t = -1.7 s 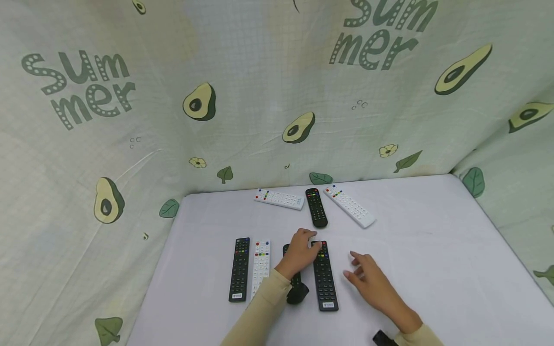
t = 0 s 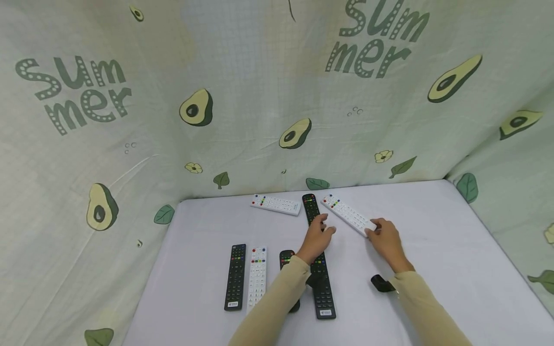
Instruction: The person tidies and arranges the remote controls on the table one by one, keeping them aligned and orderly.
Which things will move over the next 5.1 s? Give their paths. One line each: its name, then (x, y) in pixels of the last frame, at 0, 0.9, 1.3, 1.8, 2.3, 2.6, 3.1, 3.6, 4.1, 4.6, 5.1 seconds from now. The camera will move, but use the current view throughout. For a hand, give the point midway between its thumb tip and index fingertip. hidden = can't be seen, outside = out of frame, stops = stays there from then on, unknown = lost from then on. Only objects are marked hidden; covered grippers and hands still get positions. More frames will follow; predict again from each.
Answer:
white remote with colored buttons: (350, 215) (360, 226) (365, 231) (368, 234) (368, 240) (364, 244) (358, 249) (359, 258) (357, 268) (355, 277) (355, 280)
left hand: (334, 221) (341, 218) (345, 221) (346, 222) (337, 225) (333, 226) (326, 227) (330, 232) (338, 236) (343, 242) (347, 245)
right hand: (375, 227) (388, 237) (395, 242) (399, 243) (402, 249) (398, 255) (388, 263) (386, 279) (377, 296) (371, 306) (370, 309)

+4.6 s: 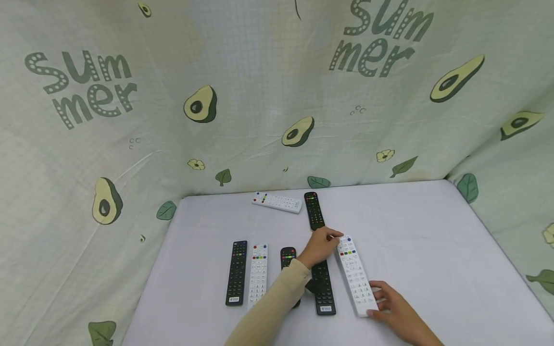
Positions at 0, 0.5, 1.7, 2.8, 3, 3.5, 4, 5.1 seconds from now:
left hand: (344, 240) (348, 243) (349, 244) (303, 223) (300, 223) (301, 222) (306, 212) (301, 206)
right hand: (371, 303) (370, 306) (370, 293) (329, 221) (324, 218) (324, 220) (332, 225) (332, 229)

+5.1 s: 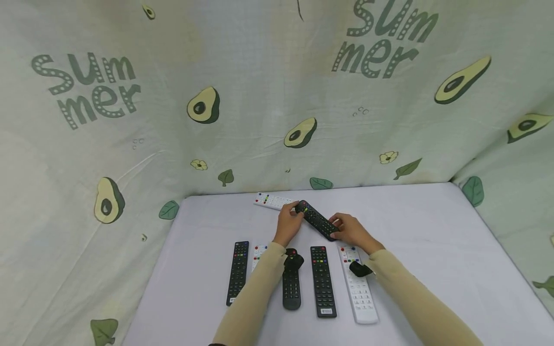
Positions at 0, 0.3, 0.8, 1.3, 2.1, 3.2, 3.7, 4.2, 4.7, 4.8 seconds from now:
rounded black remote: (318, 220) (317, 221) (339, 236) (372, 253) (391, 273) (391, 279) (387, 259) stops
left hand: (303, 208) (299, 208) (319, 219) (353, 232) (382, 247) (387, 258) (353, 237) (313, 221) (279, 214) (273, 214)
right hand: (334, 231) (335, 230) (359, 246) (391, 270) (409, 297) (409, 289) (380, 247) (339, 222) (314, 210) (311, 209)

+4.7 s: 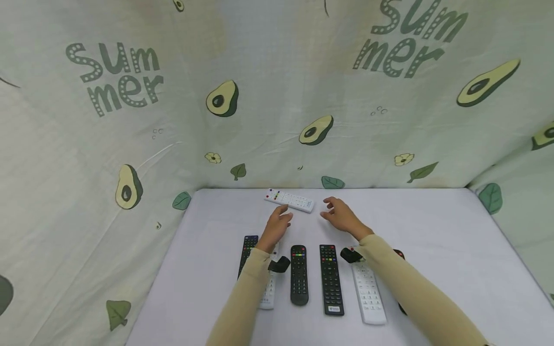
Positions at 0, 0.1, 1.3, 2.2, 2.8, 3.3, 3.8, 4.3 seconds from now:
white remote with colored buttons: (289, 200) (289, 200) (290, 202) (292, 210) (300, 209) (325, 218) (350, 230) (371, 238)
left hand: (291, 210) (284, 210) (264, 203) (267, 208) (270, 210) (292, 217) (315, 223) (335, 227)
right hand: (326, 209) (322, 207) (315, 205) (316, 210) (328, 209) (357, 222) (383, 238) (408, 251)

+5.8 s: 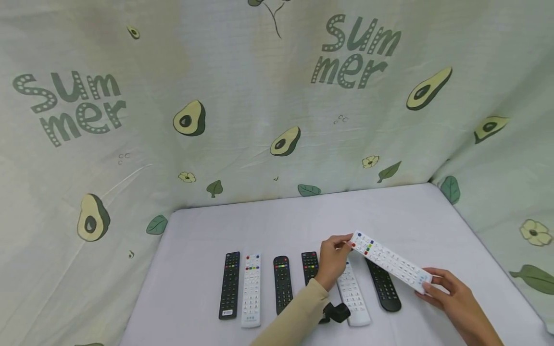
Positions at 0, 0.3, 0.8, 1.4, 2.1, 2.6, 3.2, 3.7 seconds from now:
white remote with colored buttons: (390, 261) (397, 264) (405, 270) (413, 275) stops
left hand: (356, 242) (363, 244) (378, 242) (394, 243) (405, 248) (407, 253) (376, 241) (326, 230)
right hand: (427, 281) (434, 286) (437, 300) (436, 306) (437, 310) (437, 308) (434, 306) (440, 287)

